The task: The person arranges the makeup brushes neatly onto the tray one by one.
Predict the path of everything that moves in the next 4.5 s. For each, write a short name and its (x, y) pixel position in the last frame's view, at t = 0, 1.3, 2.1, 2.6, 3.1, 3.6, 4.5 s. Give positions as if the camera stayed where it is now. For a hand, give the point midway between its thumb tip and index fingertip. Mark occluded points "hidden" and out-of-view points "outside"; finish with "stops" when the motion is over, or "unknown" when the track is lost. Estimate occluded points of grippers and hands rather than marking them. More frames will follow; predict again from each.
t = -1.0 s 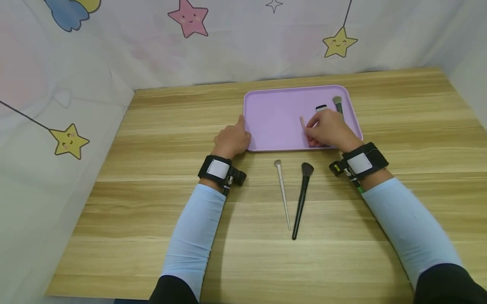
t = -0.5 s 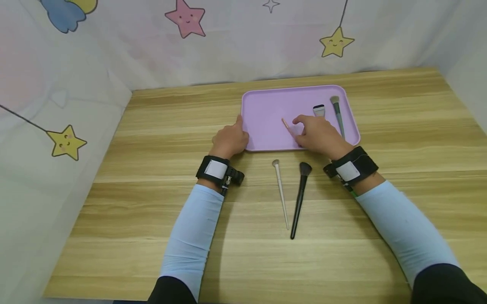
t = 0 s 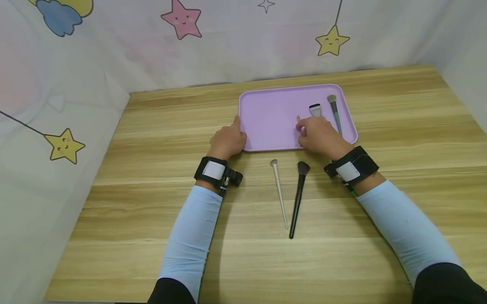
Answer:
right hand: (295, 133) (286, 137) (284, 152) (288, 157) (294, 161) (300, 168) (299, 176)

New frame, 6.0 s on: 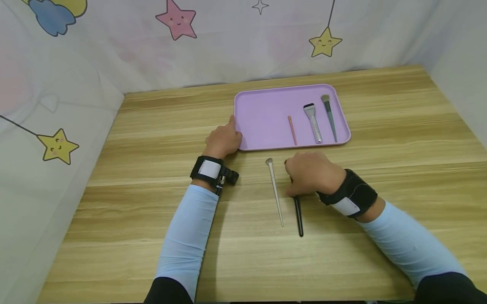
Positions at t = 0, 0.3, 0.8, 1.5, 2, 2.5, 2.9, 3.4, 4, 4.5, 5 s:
black makeup brush: (296, 198) (299, 193) (291, 174) (285, 152) (285, 144) (284, 138) (281, 132) (281, 128) (284, 123) (283, 121) (281, 120)
right hand: (291, 186) (293, 183) (287, 172) (278, 152) (278, 143) (279, 136) (276, 131) (275, 126) (278, 122) (276, 119) (275, 118)

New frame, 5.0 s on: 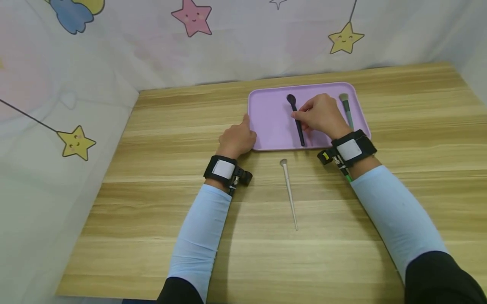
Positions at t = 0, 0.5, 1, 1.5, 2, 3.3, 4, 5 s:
right hand: (291, 118) (290, 121) (288, 128) (285, 125) (287, 128) (284, 145) (286, 153) (287, 165)

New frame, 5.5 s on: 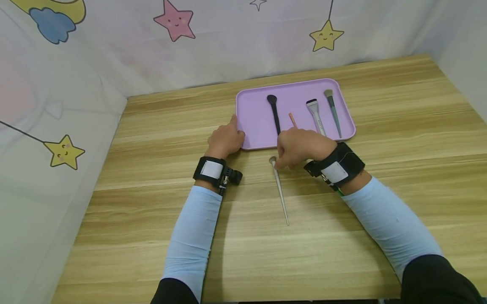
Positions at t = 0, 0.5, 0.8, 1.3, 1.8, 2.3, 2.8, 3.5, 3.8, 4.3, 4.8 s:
slim white makeup brush: (280, 191) (280, 191) (280, 191) (280, 191) (283, 184) (283, 173) (280, 162) (274, 152) (275, 145) (274, 141) (273, 139)
right hand: (276, 167) (276, 170) (276, 173) (275, 178) (276, 180) (273, 170) (271, 160) (267, 150) (269, 144) (266, 139) (263, 137)

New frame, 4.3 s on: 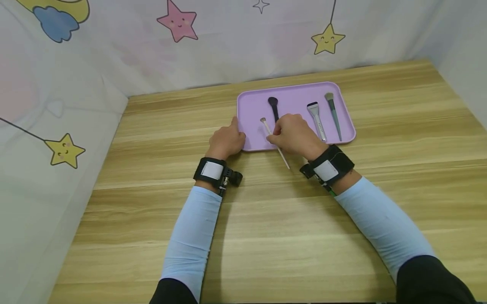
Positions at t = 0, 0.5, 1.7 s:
slim white makeup brush: (275, 143) (274, 141) (269, 134)

